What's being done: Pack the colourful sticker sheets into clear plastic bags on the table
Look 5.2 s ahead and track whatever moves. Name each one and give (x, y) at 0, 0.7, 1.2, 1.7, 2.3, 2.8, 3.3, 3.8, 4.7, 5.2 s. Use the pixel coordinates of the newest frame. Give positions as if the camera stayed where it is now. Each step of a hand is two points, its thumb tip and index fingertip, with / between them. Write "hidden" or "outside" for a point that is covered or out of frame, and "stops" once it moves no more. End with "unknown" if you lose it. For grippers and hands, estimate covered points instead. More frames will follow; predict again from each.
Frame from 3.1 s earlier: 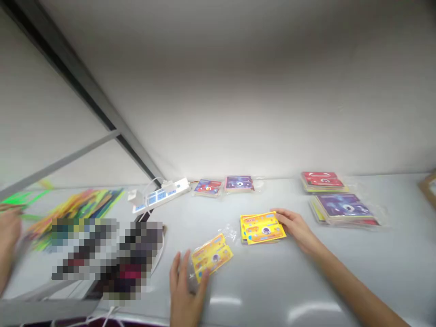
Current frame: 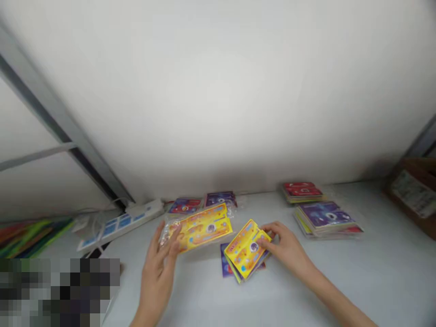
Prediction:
clear plastic bag of sticker sheets: (200, 229) (208, 227) (212, 232) (220, 252) (206, 238) (205, 237) (209, 243) (217, 256) (201, 243) (201, 243)
yellow sticker sheet: (207, 225) (216, 226) hidden hidden hidden hidden hidden hidden hidden hidden
yellow sticker sheet: (247, 248) (260, 224) (242, 227) (225, 248) (208, 236) (206, 237) (209, 242) (200, 263) hidden hidden
purple sticker sheet: hidden (255, 254) (255, 254) (255, 254) (256, 250) (268, 234) (253, 228) (231, 245) (197, 245) (197, 246)
purple sticker sheet: hidden (228, 266) (228, 266) (228, 266) (228, 266) (228, 266) (228, 266) (228, 266) (241, 254) (239, 254)
left hand: (177, 245)/(181, 231) (192, 238)/(196, 223) (198, 243)/(201, 228) (209, 246)/(212, 232) (198, 240)/(203, 234) (195, 239)/(200, 234) (199, 241)/(206, 237) (208, 248)/(217, 241) (191, 239)/(196, 234) (191, 239)/(195, 235)
right hand: (258, 240)/(258, 234) (273, 216)/(274, 221) (259, 233)/(253, 224) (248, 251)/(243, 239) (265, 249)/(267, 238) (277, 220)/(279, 229) (266, 226)/(265, 232) (250, 249)/(245, 235) (260, 245)/(264, 241) (260, 240)/(263, 240)

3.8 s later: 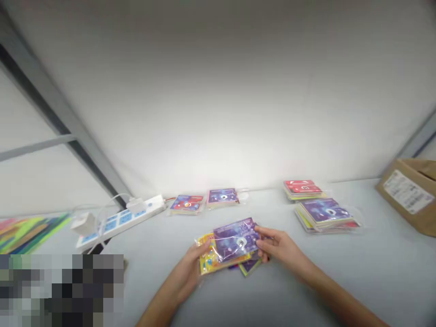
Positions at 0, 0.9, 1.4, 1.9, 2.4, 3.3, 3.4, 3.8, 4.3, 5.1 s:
clear plastic bag of sticker sheets: (223, 249) (206, 237) (206, 237) (205, 234) (210, 241) (212, 247) (212, 247) (218, 251) (208, 239) (207, 239)
purple sticker sheet: (236, 239) (203, 239) (203, 240) (202, 238) (208, 243) (208, 248) (208, 249) (202, 256) hidden hidden
purple sticker sheet: (251, 263) (251, 246) (251, 245) (262, 230) (255, 218) (250, 225) (250, 226) (240, 239) (208, 238) (203, 241)
lime green sticker sheet: hidden (256, 246) (256, 246) (256, 246) (256, 246) (256, 246) (256, 246) (256, 246) (256, 246) (278, 213)
left hand: (214, 242)/(222, 235) (196, 233)/(201, 229) (196, 234)/(200, 229) (194, 232)/(197, 227) (201, 235)/(206, 226) (203, 236)/(210, 226) (204, 236)/(209, 224) (206, 237)/(213, 226) (192, 233)/(199, 224) (194, 232)/(200, 225)
right hand: (256, 242)/(249, 229) (263, 239)/(266, 235) (263, 234)/(266, 234) (279, 219)/(279, 224) (275, 218)/(275, 221) (271, 223)/(271, 229) (272, 222)/(272, 228) (266, 234)/(261, 240) (265, 231)/(262, 221) (291, 207)/(287, 205)

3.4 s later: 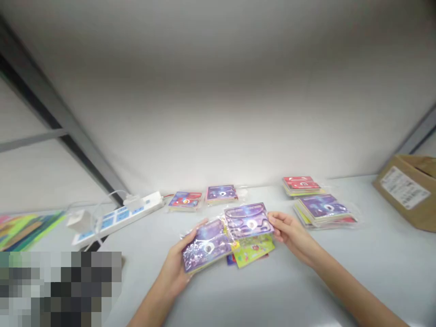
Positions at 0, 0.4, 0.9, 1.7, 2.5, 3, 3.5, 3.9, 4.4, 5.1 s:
clear plastic bag of sticker sheets: (210, 243) (216, 247) (206, 235) (205, 235) (214, 250) (216, 252) (196, 234) stops
purple sticker sheet: (206, 245) (201, 253) hidden hidden hidden hidden hidden hidden hidden hidden
purple sticker sheet: (249, 222) (238, 235) (206, 235) (202, 238) (210, 252) (189, 265) hidden hidden hidden hidden
lime green sticker sheet: (255, 243) (255, 243) (255, 243) (277, 208) (253, 239) (218, 252) (195, 234) (196, 235) (196, 237) (193, 235)
lime green sticker sheet: (250, 256) (250, 256) (250, 256) (250, 256) (250, 256) (250, 256) (250, 256) (253, 246) (263, 249) (261, 222)
left hand: (202, 232)/(208, 221) (205, 233)/(211, 222) (190, 229)/(197, 220) (192, 229)/(198, 221) (202, 233)/(211, 224) (205, 237)/(213, 226) (185, 228)/(194, 221) unknown
right hand: (270, 218)/(270, 224) (264, 230)/(260, 236) (264, 227)/(260, 217) (290, 203)/(286, 201) (262, 225)/(255, 228) (260, 250)/(241, 231) (265, 224)/(263, 215) (261, 241)/(261, 226) (272, 225)/(274, 223) (275, 211)/(280, 214)

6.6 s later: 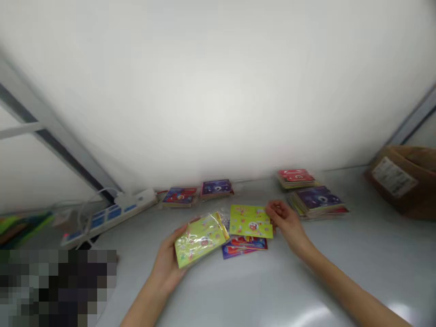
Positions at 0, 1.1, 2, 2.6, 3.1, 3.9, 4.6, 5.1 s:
clear plastic bag of sticker sheets: (202, 239) (204, 241) (206, 245) (208, 247) (212, 248) (210, 249) (209, 246) (205, 242)
lime green sticker sheet: (200, 240) (202, 242) (202, 246) (199, 250) hidden hidden hidden hidden
lime green sticker sheet: (251, 222) (248, 225) (244, 233) (236, 236) (215, 246) (210, 247) (207, 246) (203, 242)
left hand: (191, 226)/(200, 217) (194, 228)/(203, 219) (197, 229)/(206, 222) (197, 230)/(207, 222) (200, 231)/(209, 222) (199, 231)/(208, 223) (197, 229)/(206, 222) (192, 227)/(201, 219)
right hand: (266, 208)/(269, 211) (262, 212)/(262, 216) (258, 217)/(257, 219) (253, 225)/(249, 221) (246, 242)/(240, 236) (247, 251)/(236, 238) (260, 216)/(258, 212) (257, 234)/(257, 225)

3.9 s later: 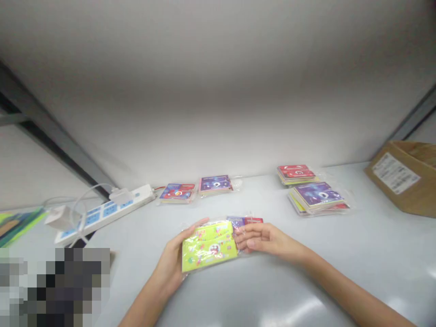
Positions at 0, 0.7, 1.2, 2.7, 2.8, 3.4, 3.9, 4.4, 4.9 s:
clear plastic bag of sticker sheets: (210, 245) (208, 243) (204, 238) (206, 242) (206, 241) (209, 244) (209, 245) (205, 240) (206, 240)
lime green sticker sheet: (211, 244) (207, 243) (203, 238) (200, 244) (199, 243) (184, 255) hidden hidden hidden
red and blue sticker sheet: (245, 226) (245, 226) (248, 230) (242, 230) (240, 228) (212, 242) (211, 243) (208, 239) (208, 239)
left hand: (199, 228)/(208, 220) (196, 226)/(206, 218) (191, 224)/(200, 215) (196, 228)/(204, 217) (195, 227)/(204, 217) (199, 229)/(204, 218) (202, 232)/(203, 218) (196, 227)/(200, 216) (197, 227)/(201, 216)
right hand: (248, 247)/(236, 235) (261, 212)/(258, 208) (257, 230)/(258, 221) (256, 218)/(246, 211) (257, 217)/(248, 207) (247, 248)/(230, 237) (253, 216)/(246, 220) (250, 230)/(245, 223) (255, 226)/(248, 217)

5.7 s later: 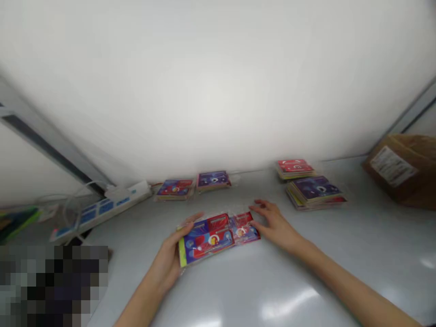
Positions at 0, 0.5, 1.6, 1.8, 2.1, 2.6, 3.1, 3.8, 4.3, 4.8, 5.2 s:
clear plastic bag of sticker sheets: (206, 239) (207, 239) (206, 239) (207, 240) (206, 239) (207, 240) (206, 240) (207, 239) (202, 236) (195, 228) (200, 233)
red and blue sticker sheet: (208, 238) (209, 238) (208, 238) (209, 239) (208, 238) (209, 239) (208, 239) (209, 238) (204, 235) (195, 228) (201, 232)
red and blue sticker sheet: (244, 229) (244, 229) (244, 229) (244, 229) (244, 229) (244, 229) (244, 229) (243, 229) (244, 238) (257, 209) (258, 212)
left hand: (198, 225)/(202, 214) (197, 224)/(202, 214) (198, 225)/(202, 214) (196, 225)/(202, 215) (197, 225)/(201, 214) (198, 225)/(202, 215) (197, 225)/(202, 215) (197, 226)/(202, 215) (192, 222)/(196, 211) (178, 218)/(184, 205) (188, 221)/(192, 209)
right hand: (252, 222)/(248, 209) (253, 223)/(248, 210) (254, 219)/(250, 208) (255, 219)/(250, 211) (254, 219)/(250, 213) (255, 220)/(251, 212) (260, 221)/(249, 214) (248, 236)/(243, 218) (250, 236)/(246, 225) (265, 200)/(263, 203) (265, 200)/(264, 202)

